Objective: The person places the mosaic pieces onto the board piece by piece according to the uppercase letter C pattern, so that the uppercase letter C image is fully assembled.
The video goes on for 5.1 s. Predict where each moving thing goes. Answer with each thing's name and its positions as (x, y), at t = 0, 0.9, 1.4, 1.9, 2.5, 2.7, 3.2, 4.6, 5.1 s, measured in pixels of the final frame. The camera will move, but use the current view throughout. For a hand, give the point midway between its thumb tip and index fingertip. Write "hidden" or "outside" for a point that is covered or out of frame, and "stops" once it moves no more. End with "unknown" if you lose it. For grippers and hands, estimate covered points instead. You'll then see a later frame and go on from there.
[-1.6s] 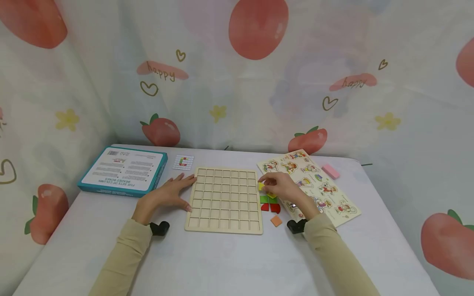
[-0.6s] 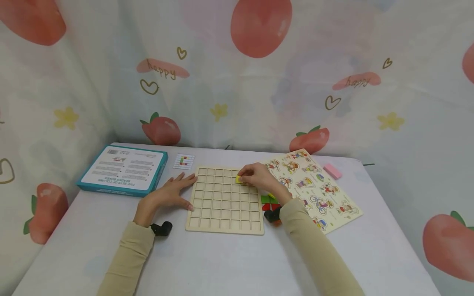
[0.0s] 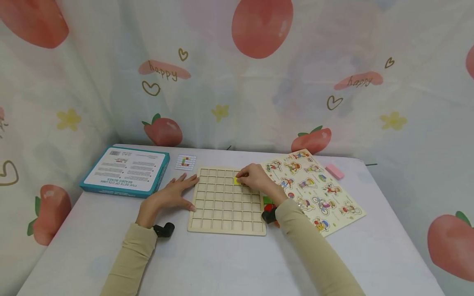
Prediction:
green square tile: (267, 200) (267, 200) (267, 200) (267, 200) (267, 199) (266, 197) (262, 192) (231, 179) (229, 180)
right hand: (245, 179) (256, 181) (271, 190) (275, 197) (273, 199) (274, 195) (270, 188) (241, 178) (238, 180)

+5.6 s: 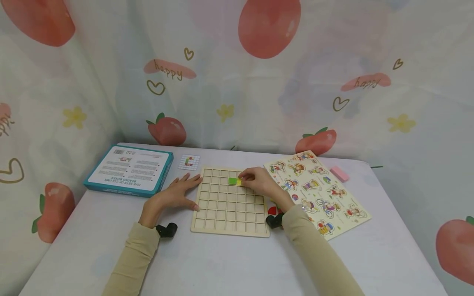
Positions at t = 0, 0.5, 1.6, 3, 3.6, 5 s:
green square tile: (233, 181) (233, 181) (232, 181) (259, 188) (275, 195) (276, 195)
right hand: (249, 180) (252, 181) (241, 181) (268, 184) (283, 191) (289, 213)

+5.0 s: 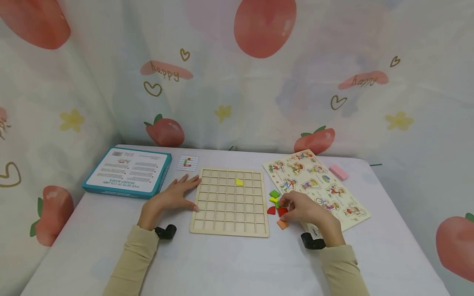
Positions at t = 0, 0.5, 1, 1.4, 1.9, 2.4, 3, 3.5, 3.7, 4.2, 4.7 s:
red square tile: (282, 211) (284, 207) (288, 205) (284, 198) (276, 193) (260, 184) (242, 179) (233, 180) stops
right hand: (288, 212) (289, 209) (295, 203) (294, 196) (285, 191) (269, 184) (251, 178) (242, 179) (241, 179) (241, 181) (248, 180)

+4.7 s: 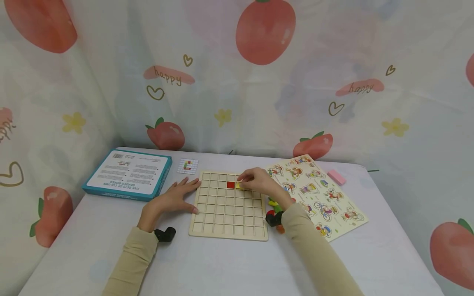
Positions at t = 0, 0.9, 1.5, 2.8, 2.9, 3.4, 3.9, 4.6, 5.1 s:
yellow quarter-circle tile: (273, 203) (273, 203) (273, 203) (271, 202) (271, 202) (265, 196) (251, 190) (231, 184) (222, 183)
right hand: (248, 183) (276, 193) (283, 198) (279, 203) (279, 203) (273, 196) (259, 189) (239, 183) (231, 182)

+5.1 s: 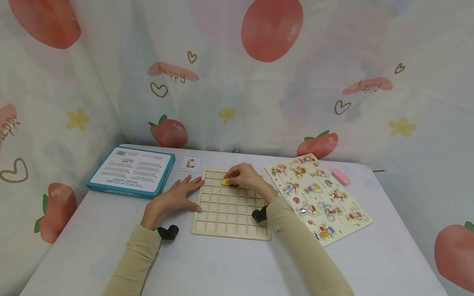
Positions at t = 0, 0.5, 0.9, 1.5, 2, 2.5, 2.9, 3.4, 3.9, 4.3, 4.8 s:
green square tile: (283, 209) (283, 209) (283, 209) (283, 209) (283, 209) (283, 209) (283, 209) (283, 209) (282, 207) (272, 202) (254, 193)
right hand: (234, 180) (234, 180) (233, 181) (243, 180) (263, 187) (279, 194) (290, 203) (289, 208) (288, 205) (279, 197) (264, 191)

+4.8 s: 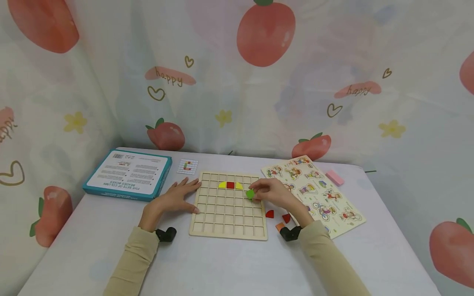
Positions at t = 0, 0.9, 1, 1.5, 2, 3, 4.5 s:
green square tile: (250, 194) (229, 190) (227, 190) (221, 191) stops
right hand: (261, 192) (239, 189) (236, 189) (231, 191) (233, 191) (266, 188) (278, 186)

